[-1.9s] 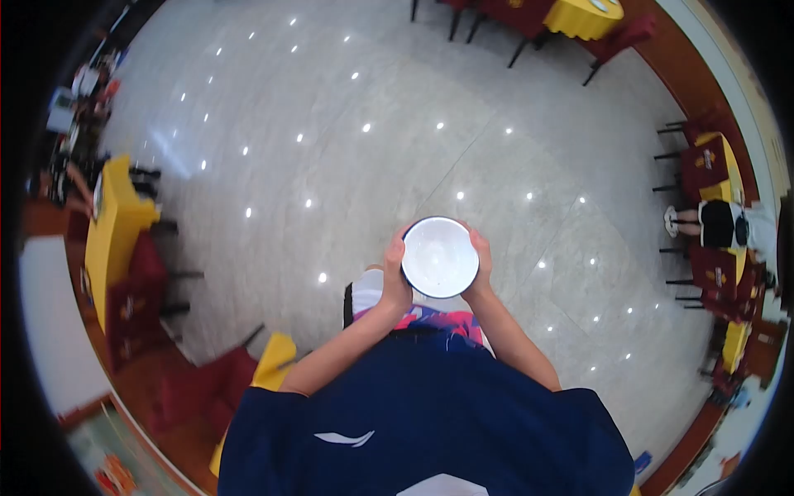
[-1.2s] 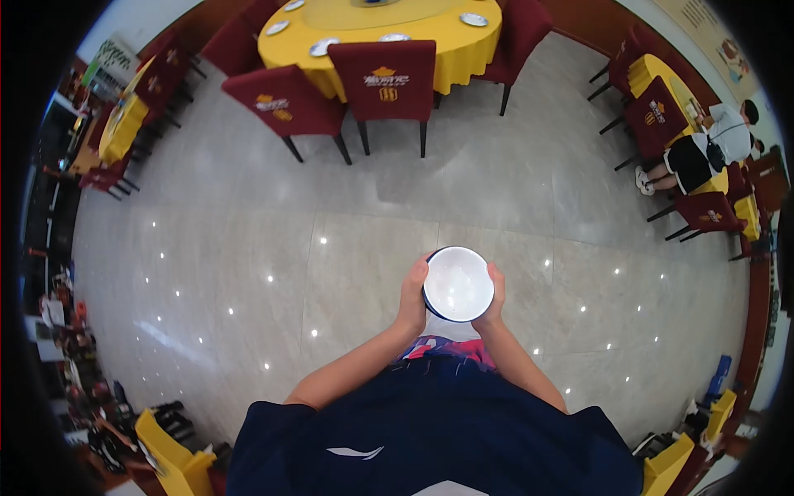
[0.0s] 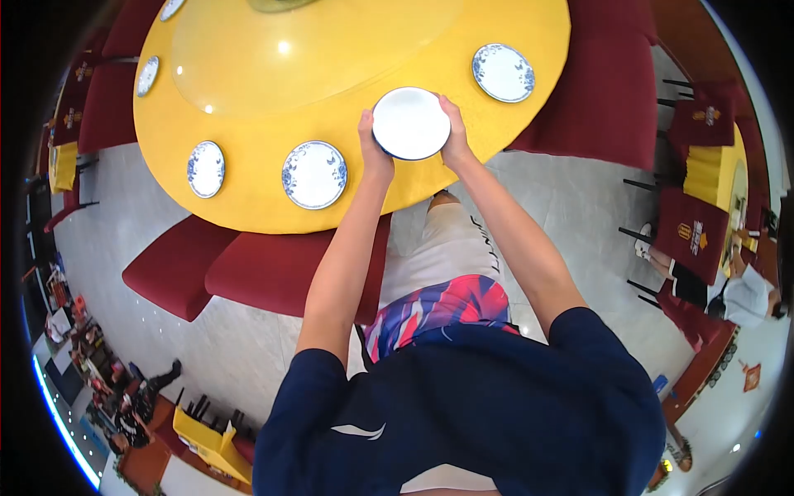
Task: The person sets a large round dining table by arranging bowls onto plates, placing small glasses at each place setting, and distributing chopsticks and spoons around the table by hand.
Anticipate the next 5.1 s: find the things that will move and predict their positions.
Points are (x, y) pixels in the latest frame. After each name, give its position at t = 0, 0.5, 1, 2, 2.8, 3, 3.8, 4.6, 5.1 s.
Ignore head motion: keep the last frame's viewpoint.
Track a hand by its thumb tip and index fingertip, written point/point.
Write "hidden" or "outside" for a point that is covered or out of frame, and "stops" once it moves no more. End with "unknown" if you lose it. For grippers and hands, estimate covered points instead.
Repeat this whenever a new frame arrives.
blue-and-white bowl: (411, 123) (410, 100) (406, 98) (507, 61) (501, 65) stops
blue-and-white bowl: hidden hidden hidden (407, 93) (409, 84) (330, 107) (301, 173) stops
blue-and-white bowl: hidden hidden hidden hidden hidden (403, 93) (397, 99) (373, 88) (190, 166)
left hand: (363, 109)/(389, 100) (363, 95)/(385, 88) (363, 93)/(372, 85) (386, 94)/(373, 89) (388, 83)/(377, 81) (316, 117)/(318, 125) (292, 185)/(292, 192) (357, 106)/(351, 124) (193, 186)/(206, 193)
right hand: (445, 92)/(418, 92) (433, 70)/(409, 77) (429, 80)/(435, 73) (526, 65)/(528, 68) (539, 71)/(547, 75) (485, 78)/(486, 81) (426, 97)/(444, 106) (415, 94)/(432, 107) (423, 87)/(433, 86)

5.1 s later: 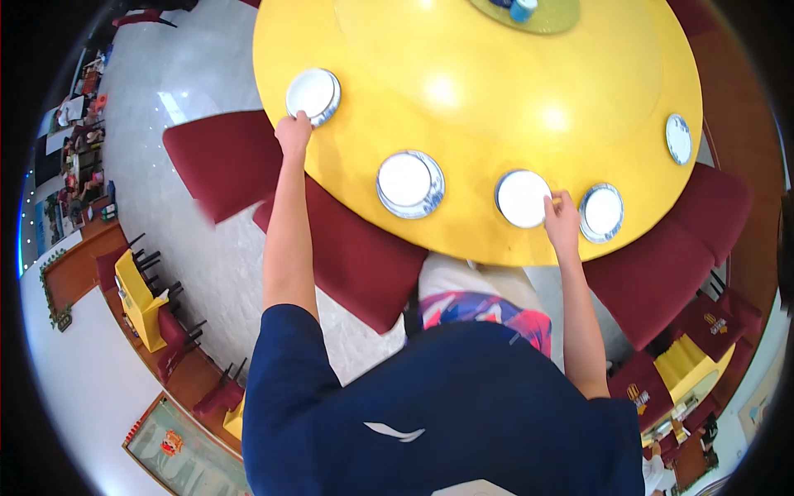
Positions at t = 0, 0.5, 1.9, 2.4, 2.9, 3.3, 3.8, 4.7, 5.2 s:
blue-and-white bowl: (524, 198) (525, 197) (674, 138) stops
blue-and-white bowl: hidden hidden (523, 199) (537, 204) (572, 233) (587, 239) (581, 222) (240, 193) (163, 89)
blue-and-white bowl: hidden hidden hidden (565, 194) (527, 199) (527, 198) (438, 242) (188, 319) (116, 230)
left hand: (301, 113)/(308, 127) (302, 110)/(295, 119) (510, 204)/(495, 200) (519, 205)/(511, 206) (516, 199)/(502, 191) (514, 187)/(502, 188) (427, 241)/(425, 243) (191, 312)/(194, 299) (122, 224)/(125, 216)
right hand: (546, 198)/(553, 200) (547, 202)/(553, 200) (678, 151)/(676, 156) (591, 217)/(587, 211) (583, 234)/(582, 231) (601, 242)/(595, 238) (591, 230)/(587, 222) (235, 203)/(243, 202) (161, 99)/(167, 98)

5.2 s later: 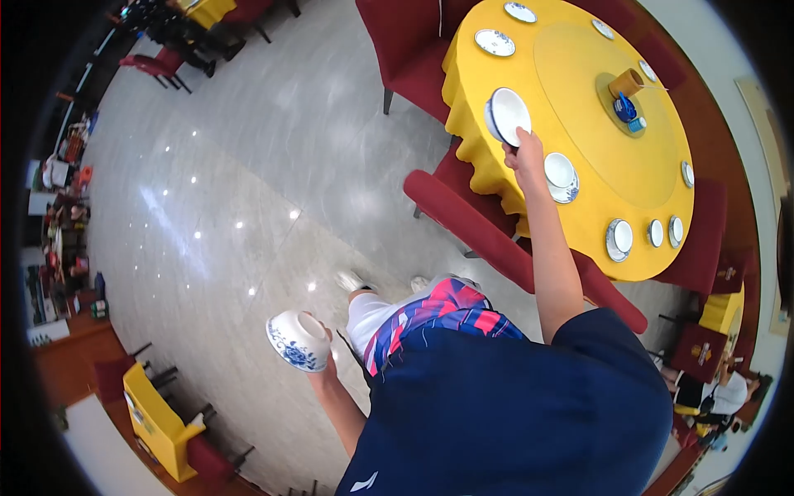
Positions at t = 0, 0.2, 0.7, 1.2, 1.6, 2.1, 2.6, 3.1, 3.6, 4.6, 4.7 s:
blue-and-white bowl: (509, 117) (465, 96) (469, 49) (499, 35) stops
blue-and-white bowl: (299, 341) (237, 253) (243, 81) outside outside (520, 12) (524, 14) stops
left hand: (309, 327)/(302, 312) (248, 250)/(245, 240) (251, 86)/(253, 78) outside outside (515, 7)/(508, 7) (520, 9)/(513, 9) (481, 3)/(481, 5) (449, 66)/(432, 69) (548, 233)/(534, 241) (566, 264)/(555, 269)
right hand: (521, 128)/(514, 131) (476, 103)/(472, 108) (479, 50)/(482, 62) (504, 41)/(504, 48) (499, 50)/(499, 58) (497, 48)/(496, 54) (525, 75)/(519, 83) (572, 172)/(563, 171) (563, 144)/(541, 140) (460, 450)/(447, 441) (467, 466)/(457, 458)

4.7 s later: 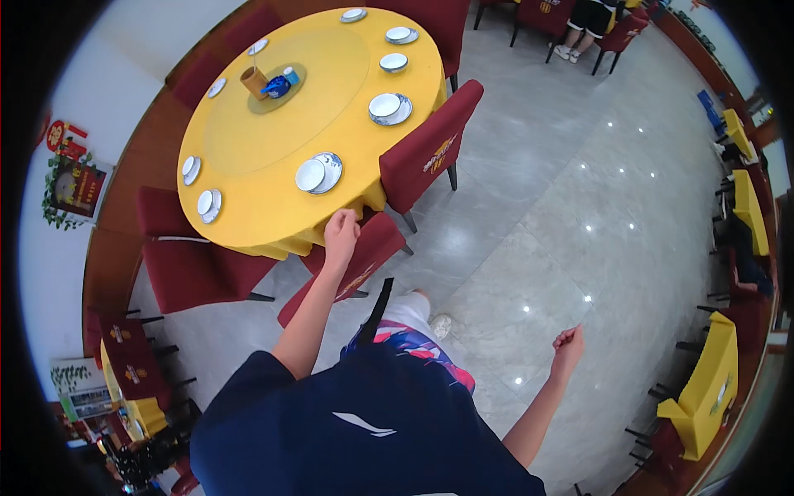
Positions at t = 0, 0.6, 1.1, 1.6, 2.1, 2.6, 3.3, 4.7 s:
blue-and-white bowl: (393, 62) (393, 62) (393, 62) (389, 68) outside outside outside (250, 26)
blue-and-white bowl: hidden hidden hidden hidden hidden outside outside (257, 40)
left hand: (350, 210)/(356, 220) (418, 81)/(422, 87) (388, 66)/(387, 78) (391, 81)/(389, 87) (409, 7)/(409, 9) outside outside (258, 37)/(259, 41)
right hand: (581, 323)/(567, 334) (583, 144)/(580, 154) (561, 80)/(561, 87) (528, 10)/(530, 15) outside outside outside (251, 40)/(247, 43)

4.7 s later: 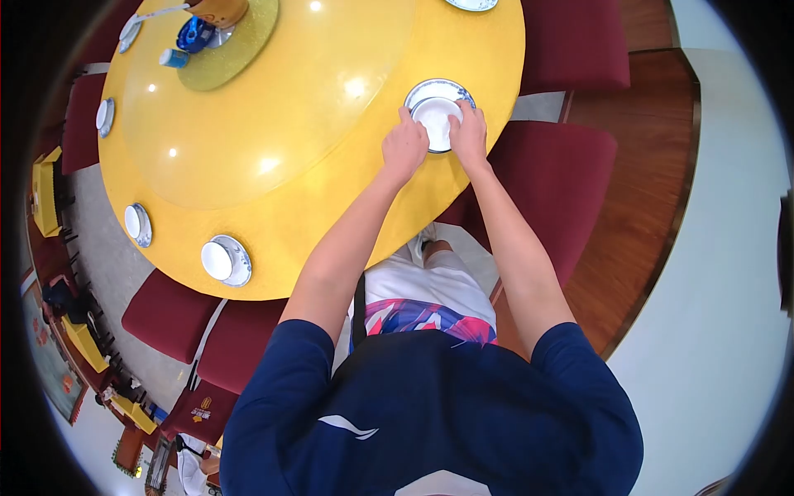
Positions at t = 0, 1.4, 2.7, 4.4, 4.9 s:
blue-and-white bowl: (437, 124) outside (345, 350) hidden hidden
left hand: (419, 125)/(406, 115) (353, 343)/(355, 341) (336, 404)/(343, 405) (136, 336)/(138, 333) (80, 281)/(82, 280)
right hand: (454, 117)/(458, 104) outside (306, 337)/(307, 344) (80, 245)/(82, 248) (71, 230)/(74, 230)

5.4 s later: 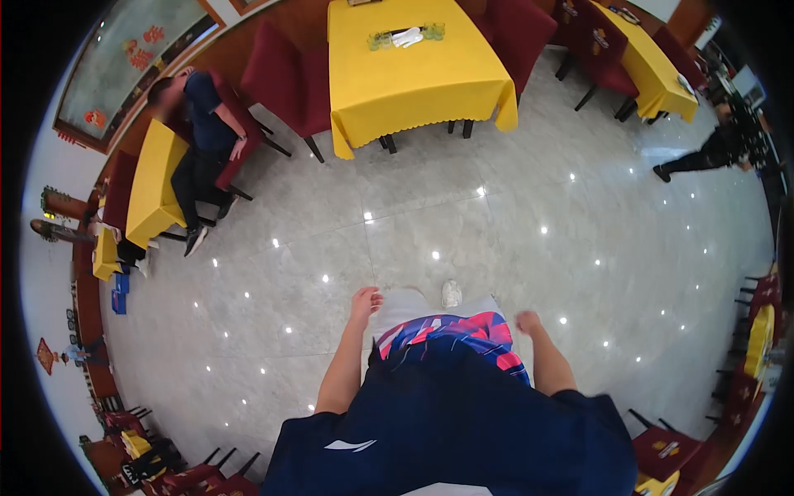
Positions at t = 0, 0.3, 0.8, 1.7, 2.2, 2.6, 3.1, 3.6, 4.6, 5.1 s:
bunch of small greenish glasses: (380, 41) (380, 41) (380, 41) (380, 41) (379, 41) (377, 44) (376, 42) (379, 50) (421, 81) (506, 136)
bunch of small greenish glasses: (433, 32) (433, 32) (433, 32) (433, 32) (434, 30) (435, 33) (435, 33) (425, 41) (445, 103) (501, 188)
left hand: (371, 288)/(376, 288) (347, 255)/(352, 257) (360, 60)/(356, 53) (380, 31)/(383, 23) (383, 38)/(385, 34) (380, 40)/(384, 39) (375, 37)/(378, 35) (376, 39)/(380, 43) (431, 68)/(435, 78) (523, 132)/(525, 147)
right hand: (516, 321)/(519, 325) (455, 151)/(457, 154) (398, 61)/(403, 58) (429, 23)/(425, 18) (430, 28)/(429, 25) (430, 31)/(429, 29) (430, 29)/(430, 29) (424, 32)/(424, 34) (453, 87)/(457, 99) (514, 185)/(520, 190)

